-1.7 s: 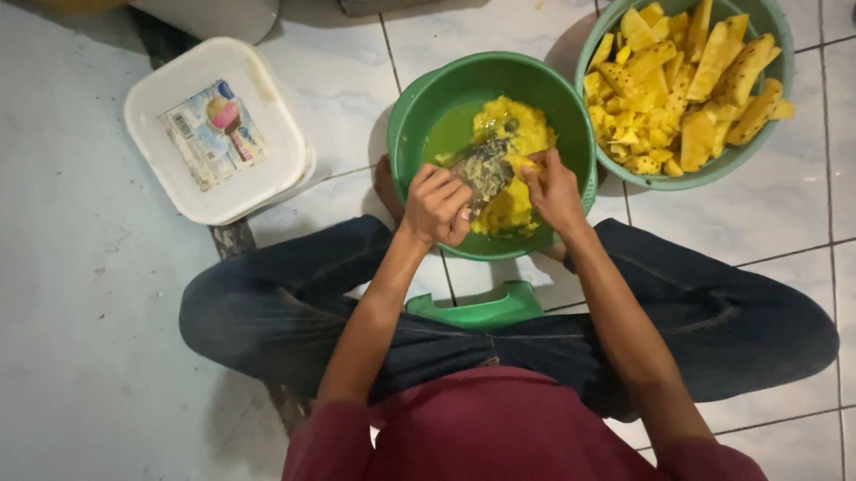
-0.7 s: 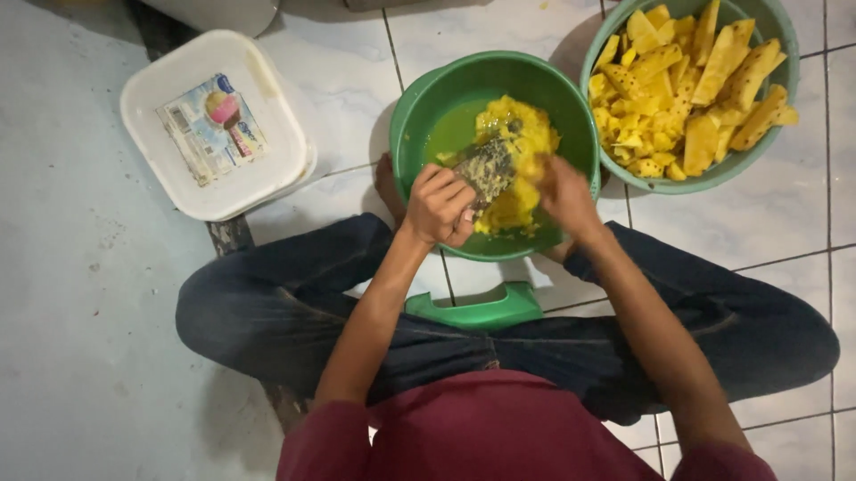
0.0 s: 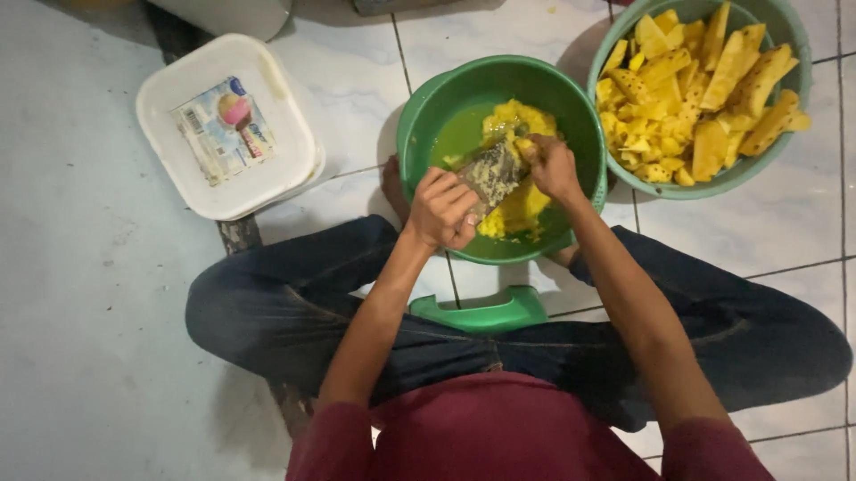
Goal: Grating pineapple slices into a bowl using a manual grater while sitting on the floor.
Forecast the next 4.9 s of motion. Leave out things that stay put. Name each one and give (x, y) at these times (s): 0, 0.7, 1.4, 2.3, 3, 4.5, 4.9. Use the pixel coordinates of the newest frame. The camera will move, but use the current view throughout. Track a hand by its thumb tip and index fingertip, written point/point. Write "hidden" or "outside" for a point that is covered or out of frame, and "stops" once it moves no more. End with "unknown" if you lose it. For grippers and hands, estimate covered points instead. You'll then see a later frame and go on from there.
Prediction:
yellow pineapple chunk: (526, 148) (515, 155) (502, 182) (495, 188) (511, 179) (529, 188) (524, 183)
right hand: (528, 151)/(530, 134) (525, 160)/(517, 142) (519, 225)/(512, 177) (518, 215)/(498, 184) (525, 197)/(513, 173) (533, 206)/(526, 179) (522, 194)/(516, 168)

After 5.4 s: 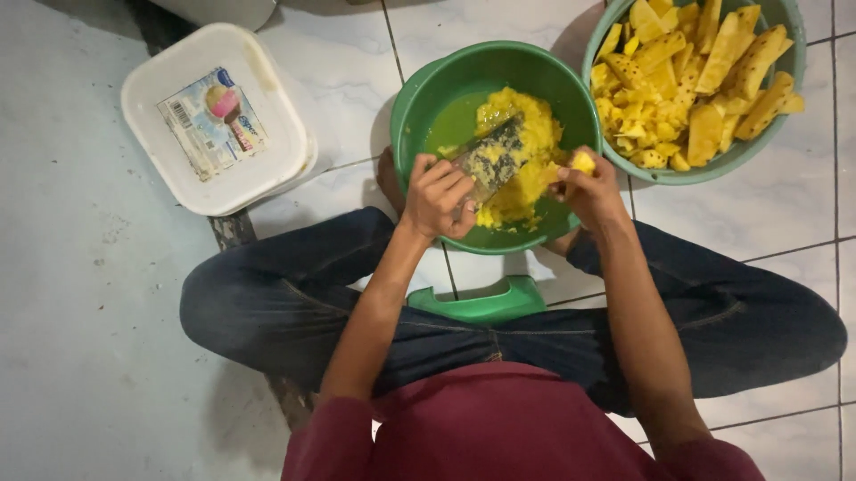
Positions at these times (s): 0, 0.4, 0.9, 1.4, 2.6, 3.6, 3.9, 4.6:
small pineapple piece: hidden hidden (693, 112) (499, 158) (480, 156) (494, 159) (507, 165) (500, 167)
right hand: (560, 171)/(568, 163) (678, 126)/(700, 116) (693, 113)/(700, 99) (496, 151)/(503, 161) (479, 155)/(488, 159) (494, 164)/(501, 163) (501, 166)/(507, 172) (501, 175)/(507, 171)

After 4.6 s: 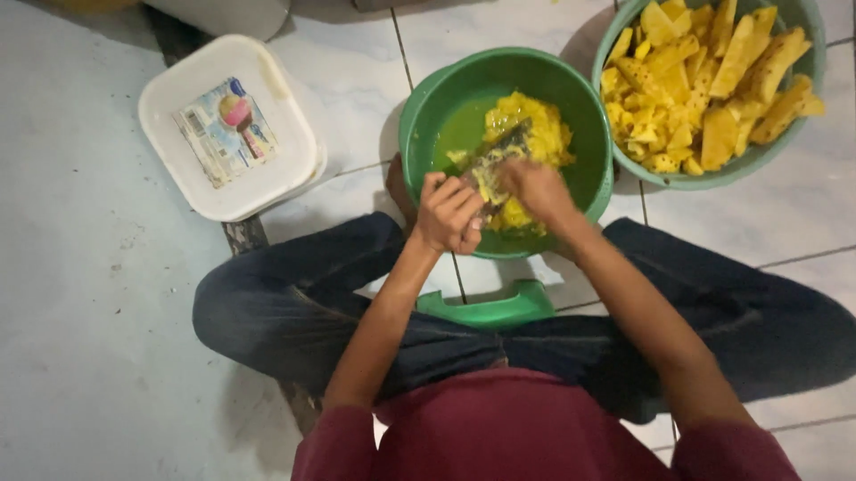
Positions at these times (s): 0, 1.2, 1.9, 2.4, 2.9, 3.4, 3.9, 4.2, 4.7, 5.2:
small pineapple piece: (504, 174) (531, 158) (526, 171) (496, 181) (530, 152) (504, 168) (504, 167) (511, 156) (523, 150) (512, 155)
left hand: (482, 220)/(475, 212) (481, 221)/(472, 215) (482, 215)/(472, 210) (477, 214)/(471, 201) (494, 203)/(493, 192) (490, 203)/(480, 200) (491, 197)/(486, 192) (493, 196)/(485, 191) (488, 204)/(487, 195) (487, 202)/(479, 200)
right hand: (505, 182)/(511, 178) (530, 161)/(538, 162) (531, 169)/(532, 166) (496, 183)/(500, 184) (531, 153)/(527, 147) (511, 168)/(500, 159) (503, 167)/(500, 163) (508, 155)/(507, 151) (524, 168)/(520, 146) (513, 162)/(513, 159)

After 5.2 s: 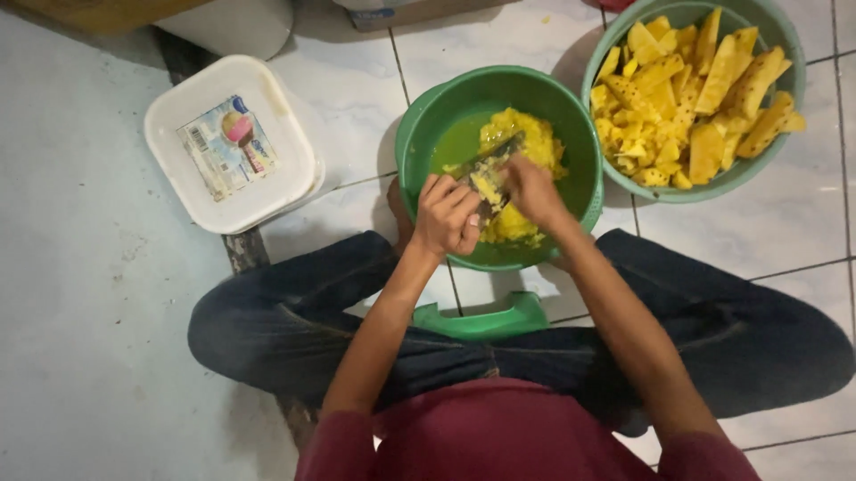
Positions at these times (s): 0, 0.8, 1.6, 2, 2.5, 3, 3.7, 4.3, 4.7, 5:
small pineapple piece: (506, 171) (508, 173) (503, 182) (509, 177) (499, 185) (527, 168) (526, 166) (509, 182) (514, 167) (509, 184)
right hand: (507, 177)/(507, 175) (515, 188)/(513, 168) (506, 179)/(499, 170) (518, 180)/(510, 178) (501, 187)/(490, 176) (533, 171)/(526, 161) (531, 173)/(524, 163) (514, 188)/(507, 187) (521, 169)/(519, 162) (510, 190)/(512, 187)

